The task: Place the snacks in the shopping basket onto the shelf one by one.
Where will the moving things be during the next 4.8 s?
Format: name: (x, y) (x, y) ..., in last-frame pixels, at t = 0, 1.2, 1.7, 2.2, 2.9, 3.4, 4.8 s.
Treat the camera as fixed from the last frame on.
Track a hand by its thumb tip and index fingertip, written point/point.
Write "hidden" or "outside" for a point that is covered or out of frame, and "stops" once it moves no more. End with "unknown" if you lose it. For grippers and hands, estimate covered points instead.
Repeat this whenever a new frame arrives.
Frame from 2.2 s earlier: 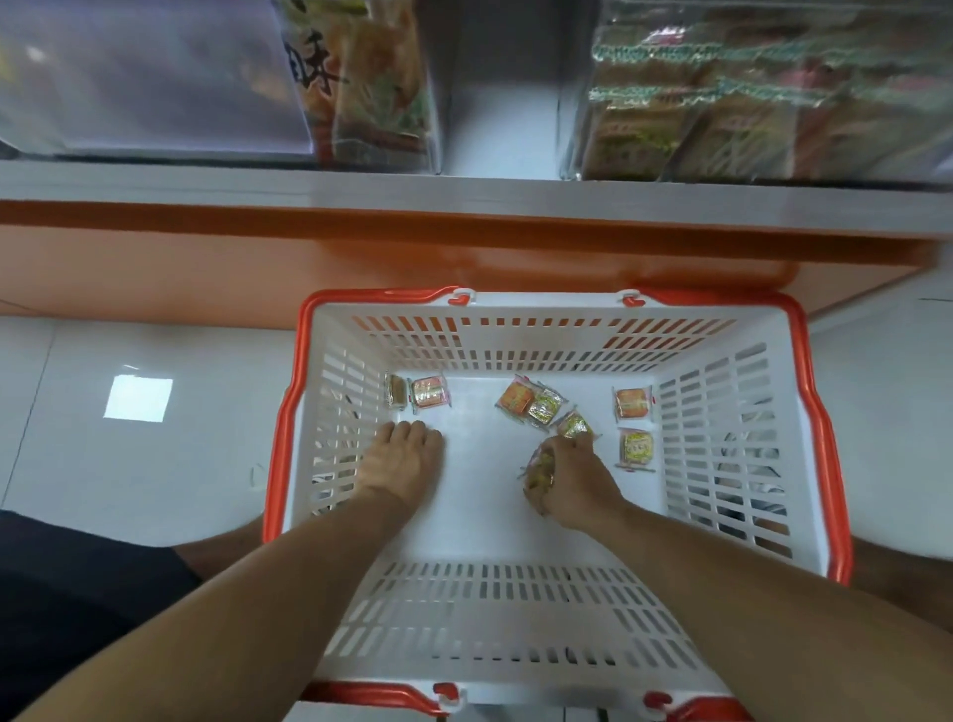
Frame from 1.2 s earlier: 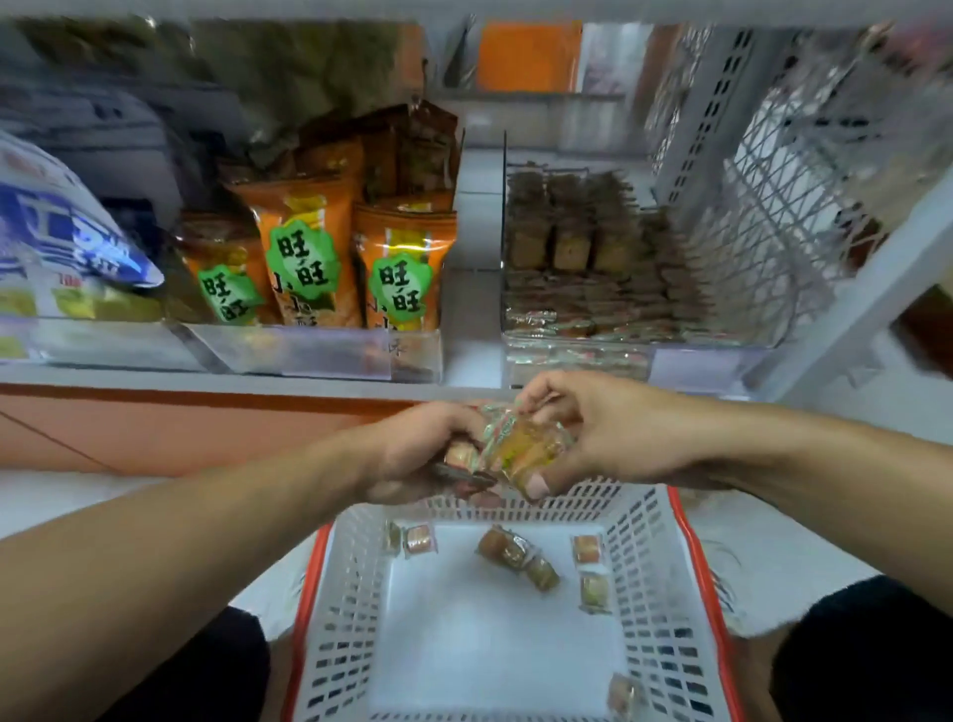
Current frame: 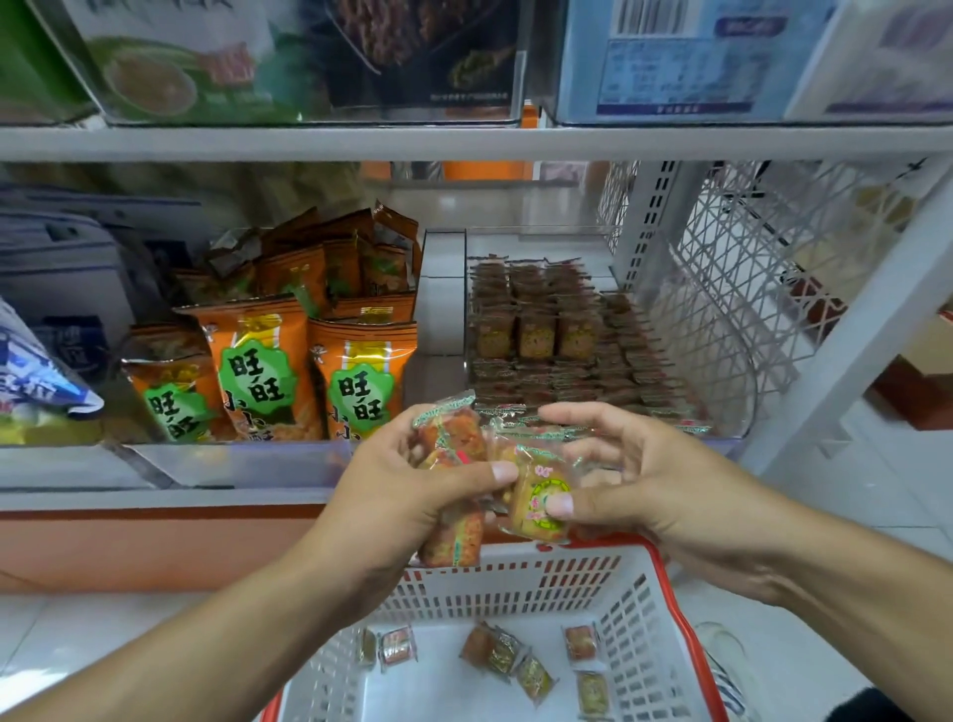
bunch of yellow-label snack packets: (538, 491) (611, 371) (603, 283) hidden hidden hidden hidden
bunch of orange snack packets: (453, 485) (484, 423) (530, 414) (524, 413) (478, 393) (494, 386) (488, 395)
left hand: (522, 486)/(483, 426) (539, 409)/(507, 371) (585, 406)/(554, 374) (579, 397)/(547, 364) (429, 317)/(483, 342) (428, 312)/(478, 332) (472, 359)/(524, 365)
right hand: (551, 519)/(532, 427) (598, 396)/(614, 343) (609, 288)/(606, 269) (607, 279)/(593, 261) (476, 438)/(510, 394) (504, 428)/(515, 365) (507, 405)/(496, 362)

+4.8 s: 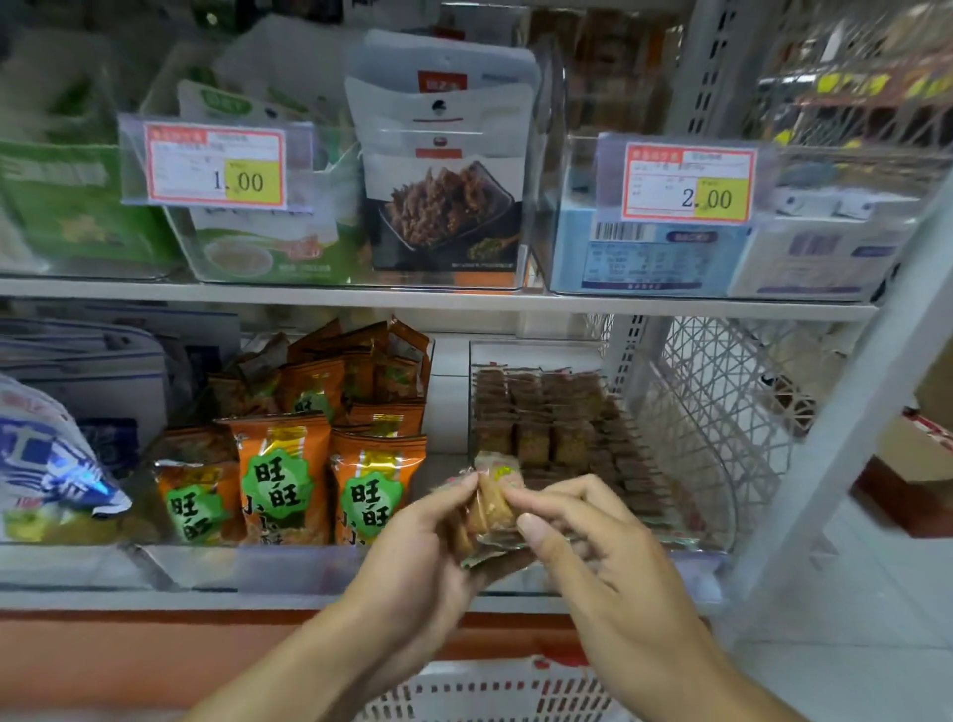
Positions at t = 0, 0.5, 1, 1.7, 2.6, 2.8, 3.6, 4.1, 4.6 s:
bunch of orange snack packets: (491, 512) (514, 530) (501, 515) (537, 599) (609, 403) (608, 411) (601, 422) (596, 430) (608, 434)
left hand: (477, 476)/(523, 481) (501, 555)/(541, 503) (529, 588)/(548, 497) (587, 680)/(624, 602) (576, 613)/(572, 489) (576, 614)/(574, 492) (573, 621)/(574, 502) stops
right hand: (510, 526)/(500, 484) (553, 519)/(549, 479) (545, 519)/(544, 512) (555, 664)/(507, 550) (609, 413)/(601, 374) (601, 419)/(594, 386) (589, 428)/(587, 400) (587, 435)/(587, 431) (623, 439)/(619, 415)

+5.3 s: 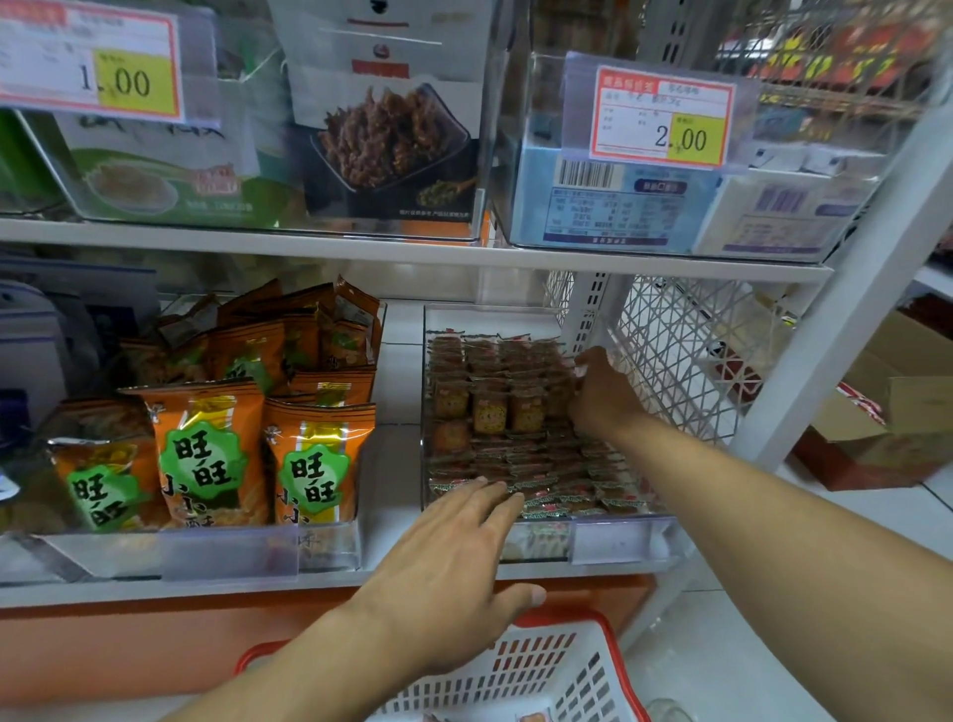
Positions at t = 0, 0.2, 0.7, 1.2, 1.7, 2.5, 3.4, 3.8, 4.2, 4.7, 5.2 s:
small orange-brown snack packet: (451, 436) (451, 436) (451, 436) (445, 412) stops
left hand: (556, 577)/(530, 464) (554, 579)/(532, 465) (529, 587)/(525, 470) (522, 592)/(524, 472) (519, 596)/(524, 475) outside outside outside outside outside outside
right hand: (579, 401)/(577, 363) (576, 398)/(572, 367) (474, 432)/(463, 398) (458, 409)/(449, 397) (477, 404)/(469, 396) outside/(512, 713) outside outside outside outside outside

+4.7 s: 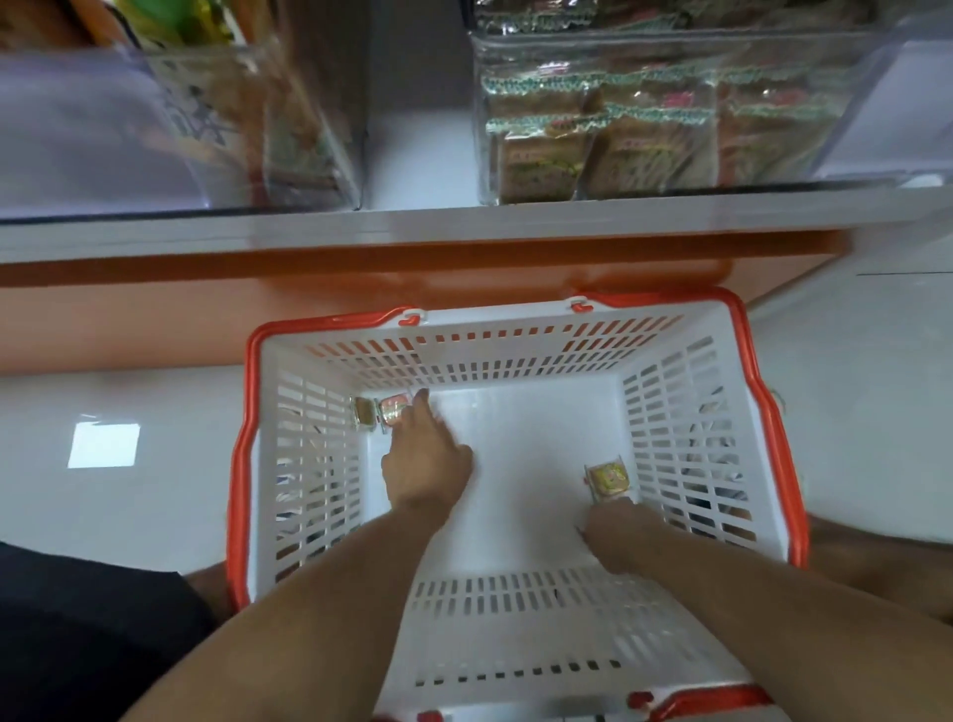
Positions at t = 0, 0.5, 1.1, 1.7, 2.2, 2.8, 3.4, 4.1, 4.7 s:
small green snack packet: (365, 411) (360, 415) (383, 445) (353, 473) stops
small red snack packet: (393, 409) (393, 409) (418, 410) (412, 422) (403, 441) stops
small yellow snack packet: (608, 479) (590, 479) (578, 519) (600, 440) hidden hidden hidden hidden hidden
left hand: (453, 445)/(427, 398) (392, 455)/(351, 393) (432, 469)/(424, 448) (474, 429)/(487, 425) unknown
right hand: (610, 534)/(604, 527) (601, 480)/(590, 475) (573, 516)/(587, 488) (604, 446)/(612, 397) unknown

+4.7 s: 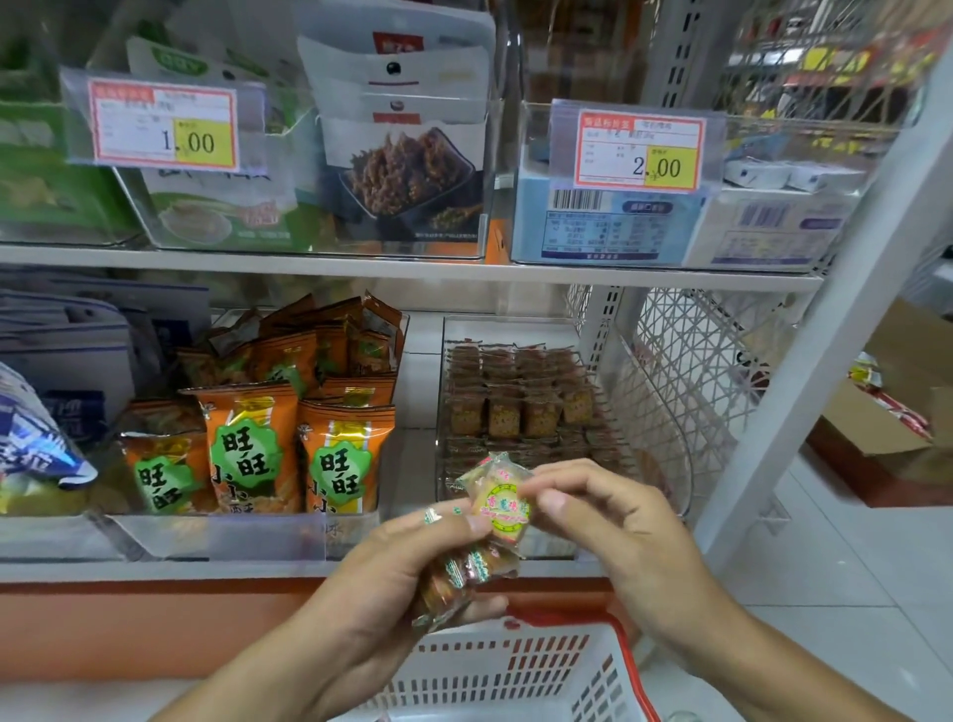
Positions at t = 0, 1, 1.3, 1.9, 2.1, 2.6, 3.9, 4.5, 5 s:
small orange snack packet: (442, 590) (490, 571) (489, 573) (476, 573) (458, 555) (431, 526) (365, 474) (395, 482) (412, 490)
small yellow snack packet: (484, 563) (524, 543) (522, 546) (513, 538) (500, 510) (495, 476) (427, 465) (500, 451) (474, 433)
small orange snack packet: (499, 499) (587, 406) (584, 405) (575, 420) (566, 425) stops
left hand: (497, 542)/(506, 518) (546, 547)/(539, 509) (555, 554)/(536, 512) (525, 527)/(528, 506) (498, 492)/(512, 478) (451, 480)/(483, 469) (436, 468)/(414, 447) (460, 472)/(443, 455) (469, 483)/(450, 464)
right hand: (532, 508)/(522, 497) (581, 420)/(579, 390) (583, 429)/(589, 370) (584, 433)/(588, 371) (549, 399)/(544, 360) (497, 502)/(504, 463) (512, 511)/(500, 470) (493, 475)/(493, 432) (492, 442)/(486, 403)

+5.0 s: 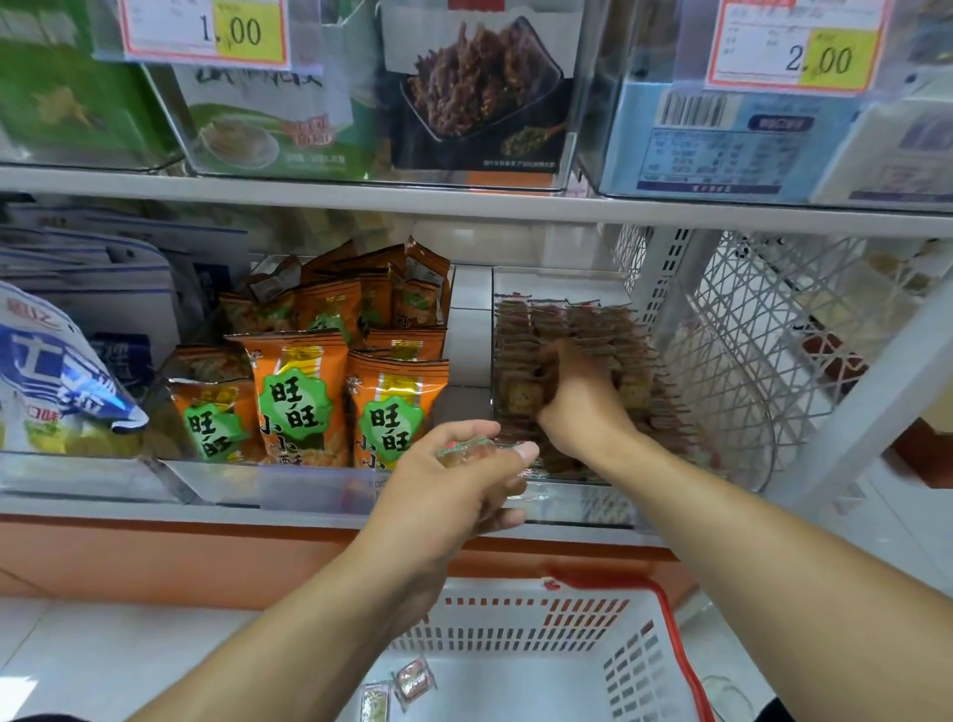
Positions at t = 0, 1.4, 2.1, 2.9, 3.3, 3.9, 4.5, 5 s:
small red snack packet: (412, 680) (412, 680) (412, 680) (412, 680) (412, 680) (412, 680) (412, 680) (415, 714)
small orange snack packet: (469, 451) (473, 443) (503, 513) (560, 394) (558, 395) hidden hidden hidden
left hand: (534, 447)/(508, 425) (524, 462)/(498, 402) (495, 388)/(541, 430) (585, 546)/(576, 443) (583, 555)/(573, 446) (554, 593)/(554, 547) outside/(392, 705) outside/(402, 715)
right hand: (543, 404)/(538, 362) (486, 499)/(511, 432) (500, 551)/(475, 462) (581, 401)/(565, 357) (579, 399)/(559, 363) (543, 384)/(535, 381) (442, 718)/(434, 667) outside/(431, 717)

